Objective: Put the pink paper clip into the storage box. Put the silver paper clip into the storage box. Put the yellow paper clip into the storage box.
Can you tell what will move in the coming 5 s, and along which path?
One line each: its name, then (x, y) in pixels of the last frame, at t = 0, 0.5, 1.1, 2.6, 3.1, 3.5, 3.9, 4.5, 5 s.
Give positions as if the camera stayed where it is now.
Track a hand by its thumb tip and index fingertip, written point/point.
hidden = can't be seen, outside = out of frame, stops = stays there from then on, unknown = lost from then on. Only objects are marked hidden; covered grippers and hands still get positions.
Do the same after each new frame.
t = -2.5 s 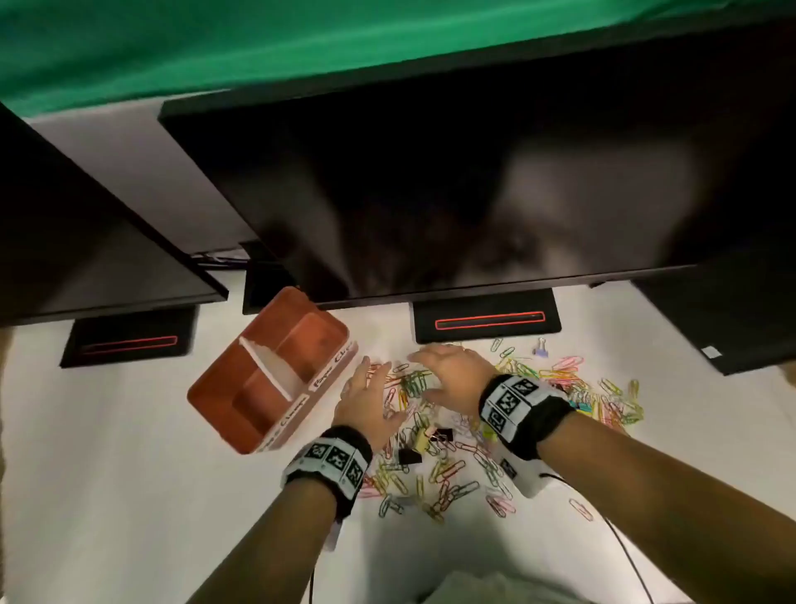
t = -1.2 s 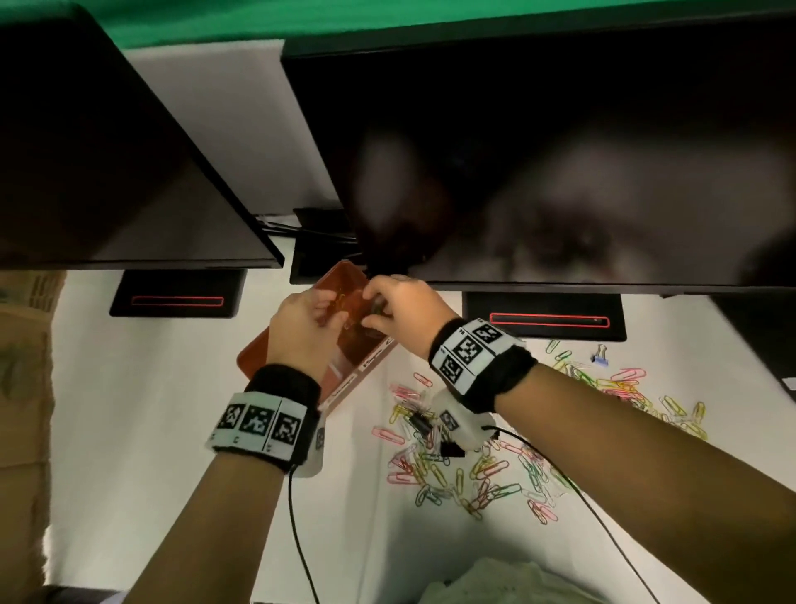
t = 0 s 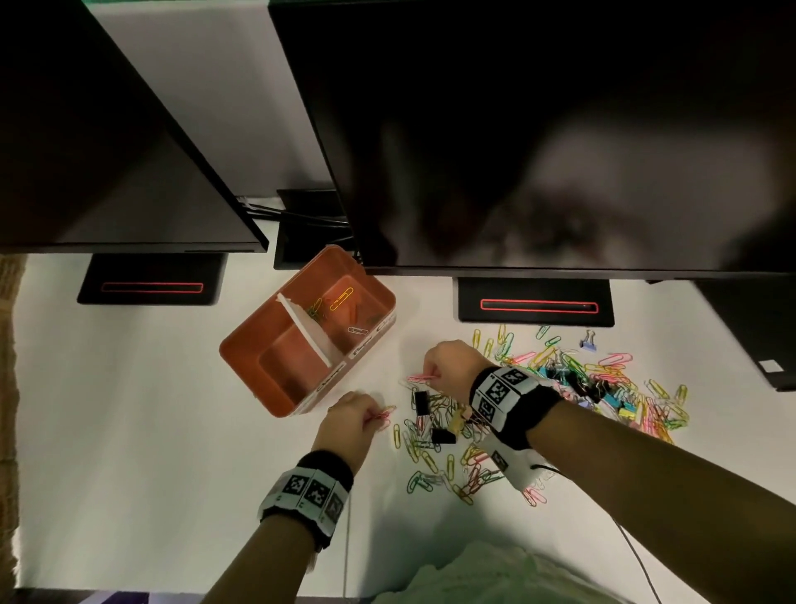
pink paper clip: (422, 377) (339, 288) (324, 307) hidden hidden hidden hidden hidden hidden
left hand: (386, 415)/(380, 415) (334, 329)/(319, 303) (440, 443)/(410, 387) (351, 345)/(343, 315) (407, 408)/(400, 391) (391, 399)/(394, 400) (402, 392)/(410, 370) (400, 392)/(404, 383) (395, 390)/(398, 391)
right hand: (432, 373)/(427, 375) (345, 303)/(343, 282) (463, 388)/(438, 364) (377, 308)/(373, 299) (419, 371)/(409, 371) (454, 362)/(447, 357) (470, 363)/(461, 345) (453, 392)/(429, 361) (458, 378)/(445, 379)

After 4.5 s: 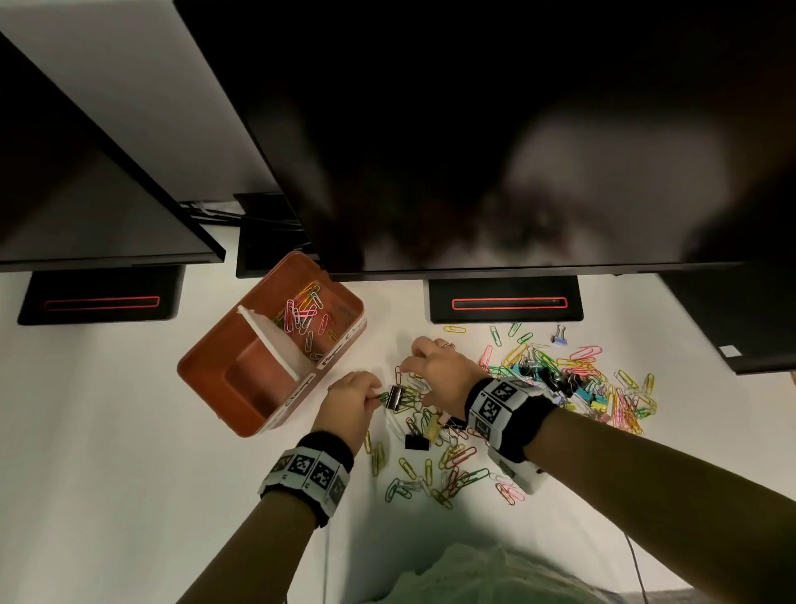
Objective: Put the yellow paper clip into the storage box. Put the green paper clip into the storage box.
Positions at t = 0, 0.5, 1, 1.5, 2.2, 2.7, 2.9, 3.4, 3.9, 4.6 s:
black binder clip: (394, 397) (394, 397) (394, 397) (394, 402) (356, 359) stops
black binder clip: (417, 441) (417, 441) (417, 441) (417, 441) (417, 441) (417, 441) (417, 441) (417, 441) (417, 441) (396, 430)
black binder clip: (456, 423) (456, 423) (456, 423) (456, 423) (456, 423) (456, 423) (456, 423) (456, 423) (455, 415) (453, 403)
yellow binder clip: (433, 428) (433, 428) (433, 428) (433, 428) (433, 428) (433, 428) (433, 428) (433, 428) (433, 428) (426, 401)
left hand: (374, 399)/(378, 390) (368, 398)/(371, 399) (300, 334)/(297, 307) (390, 415)/(403, 383) (390, 477)/(358, 410) (368, 430)/(370, 422) (362, 421)/(367, 419) (354, 406)/(361, 404) (349, 363)/(351, 330) (415, 437)/(405, 403)
right hand: (428, 396)/(402, 366) (431, 381)/(419, 383) (317, 313)/(312, 276) (431, 383)/(414, 355) (407, 424)/(381, 383) (410, 408)/(402, 404) (409, 405)/(403, 405) (387, 359)/(382, 360) (369, 332)/(362, 308) (444, 408)/(430, 402)

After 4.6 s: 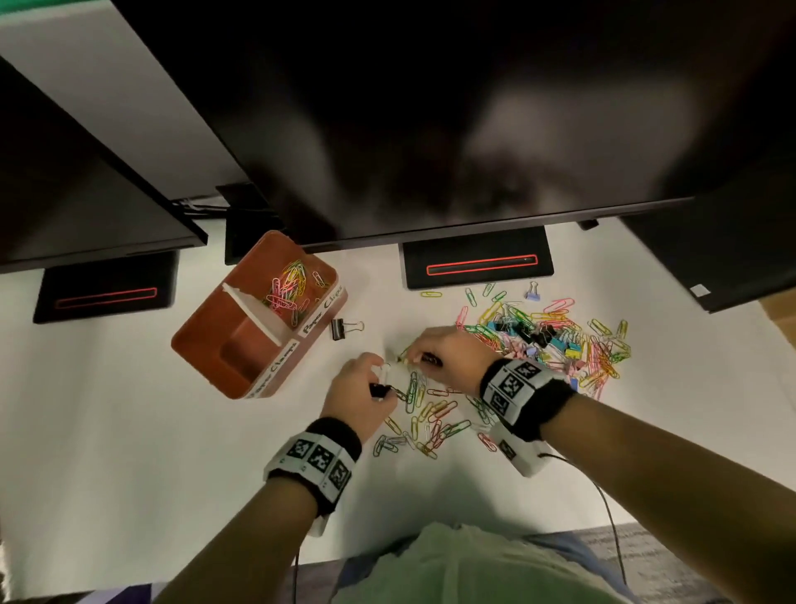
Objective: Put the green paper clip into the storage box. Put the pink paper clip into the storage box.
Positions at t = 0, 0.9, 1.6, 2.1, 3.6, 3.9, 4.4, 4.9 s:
black binder clip: (379, 390) (347, 357) stops
black binder clip: (430, 360) (430, 305) stops
yellow binder clip: (404, 360) (403, 309) stops
bunch of green and yellow paper clips: hidden (414, 397) (409, 375) (287, 265) hidden hidden hidden hidden
left hand: (395, 392)/(385, 363) (411, 433)/(389, 379) (384, 382)/(382, 381) (273, 278)/(270, 273) (374, 399)/(375, 399) (304, 304)/(303, 303) (327, 354)/(325, 327) (381, 419)/(376, 414)
right hand: (420, 363)/(407, 360) (427, 424)/(400, 369) (418, 364)/(412, 365) (291, 276)/(284, 256) (419, 384)/(418, 380) (348, 315)/(346, 313) (368, 328)/(363, 300) (439, 419)/(417, 372)

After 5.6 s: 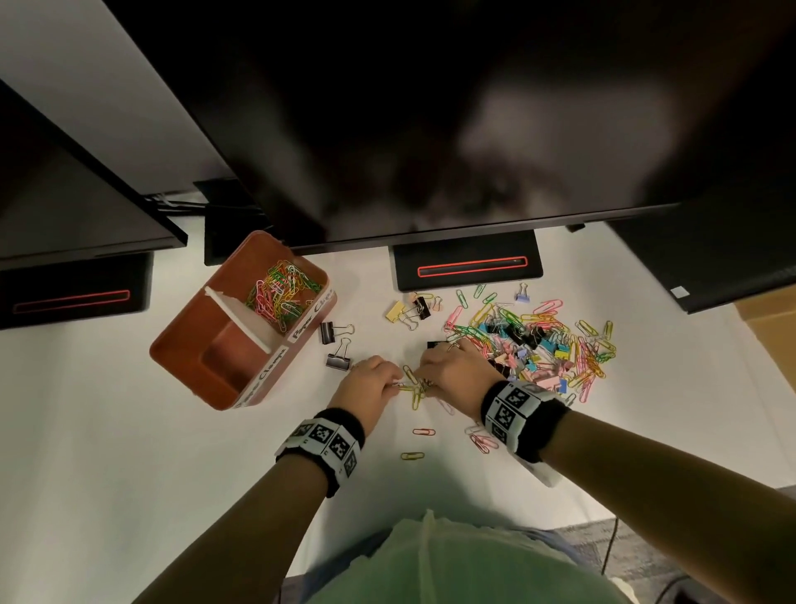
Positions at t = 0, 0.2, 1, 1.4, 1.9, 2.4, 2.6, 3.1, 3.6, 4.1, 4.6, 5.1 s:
black binder clip: (422, 308) (422, 308) (422, 308) (422, 308) (422, 308) (422, 308) (422, 308) (417, 319) (419, 329) stops
yellow paper clip: (405, 389) (406, 387) (399, 379) (268, 281) hidden hidden hidden hidden hidden hidden hidden hidden
green paper clip: hidden hidden hidden hidden hidden hidden hidden hidden (452, 345) (445, 347) (444, 345) (442, 328)
pink paper clip: hidden hidden hidden hidden hidden hidden (422, 346) (422, 346) (415, 349) (409, 352) (417, 368) (403, 365)
left hand: (396, 385)/(400, 374) (395, 379)/(397, 376) (393, 378)/(394, 376) (267, 291)/(263, 282) (383, 349)/(387, 330) (405, 358)/(409, 353) (402, 359)/(404, 359) (397, 363)/(397, 363) (428, 358)/(435, 331) (412, 353)/(409, 352) (423, 368)/(419, 357) (405, 357)/(403, 356)
right hand: (428, 393)/(422, 381) (433, 392)/(433, 389) (431, 367)/(421, 370) (298, 288)/(289, 288) (460, 316)/(454, 302) (458, 339)/(453, 324) (449, 328)/(439, 312) (436, 325)/(421, 307) (459, 355)/(449, 321) (459, 347)/(447, 342) (451, 344)/(449, 343) (450, 330)/(447, 327)

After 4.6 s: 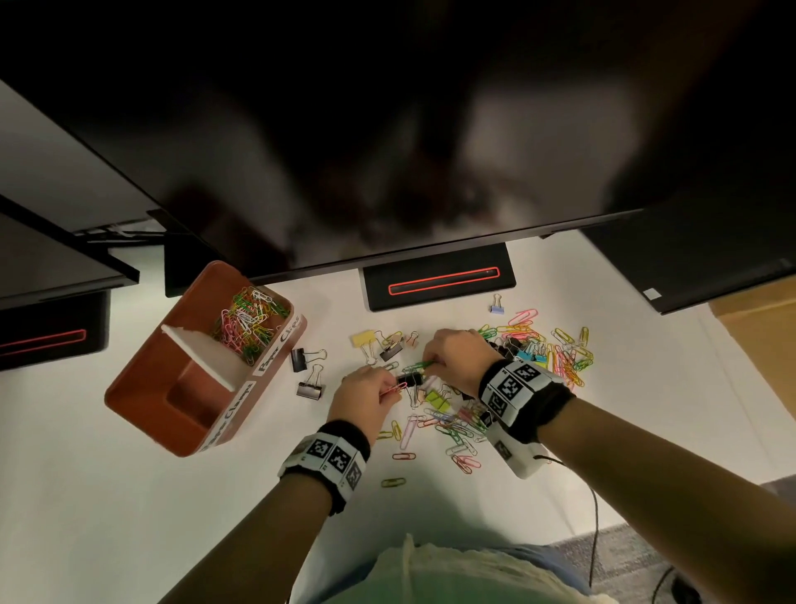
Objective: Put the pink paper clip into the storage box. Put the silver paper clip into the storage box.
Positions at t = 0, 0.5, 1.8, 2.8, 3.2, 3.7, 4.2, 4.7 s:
black binder clip: (392, 350) (392, 350) (390, 350) (351, 339) stops
black binder clip: (409, 379) (409, 375) (409, 375) (409, 375) (409, 375) (398, 369) (390, 350) (390, 350)
left hand: (399, 390)/(395, 378) (379, 381)/(379, 379) (396, 355)/(391, 337) (388, 359)/(386, 351) (369, 382)/(371, 382) (361, 426)/(356, 424) (358, 420)/(360, 416) (388, 422)/(387, 417)
right hand: (426, 364)/(425, 362) (423, 352)/(420, 348) (410, 343)/(402, 325) (419, 329)/(401, 328) (430, 378)/(431, 380) (422, 382)/(416, 373) (428, 378)/(420, 378) (427, 387)/(426, 384)

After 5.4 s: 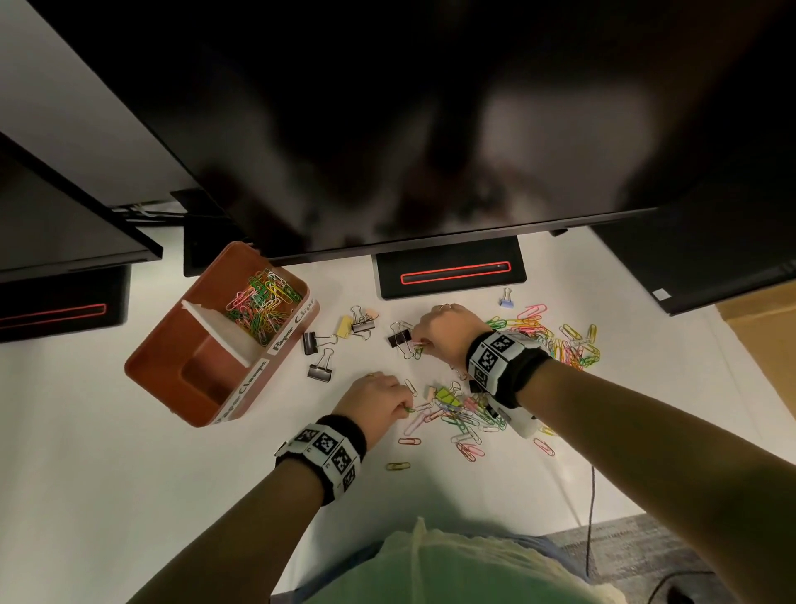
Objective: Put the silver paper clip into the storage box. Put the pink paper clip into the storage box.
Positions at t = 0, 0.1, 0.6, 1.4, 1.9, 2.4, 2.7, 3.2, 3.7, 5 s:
silver paper clip: hidden hidden hidden (413, 322) (413, 329) (426, 337) (430, 339) (257, 289) hidden hidden
green paper clip: (408, 407) (405, 406) (384, 404) (379, 413) (399, 404) (411, 386) (411, 391) (248, 296) hidden hidden
left hand: (407, 403)/(407, 400) (406, 401)/(405, 400) (386, 401)/(380, 397) (376, 405)/(375, 400) (393, 401)/(401, 387) (403, 374)/(404, 373) (390, 385)/(402, 377) (244, 306)/(241, 299) (294, 356)/(286, 326) (424, 439)/(418, 445)
right hand: (422, 342)/(414, 339) (421, 344)/(418, 339) (428, 350)/(427, 347) (414, 320)/(412, 314) (416, 324)/(415, 325) (430, 330)/(428, 333) (435, 334)/(431, 336) (270, 294)/(268, 292) (332, 333)/(330, 313) (455, 437)/(443, 379)

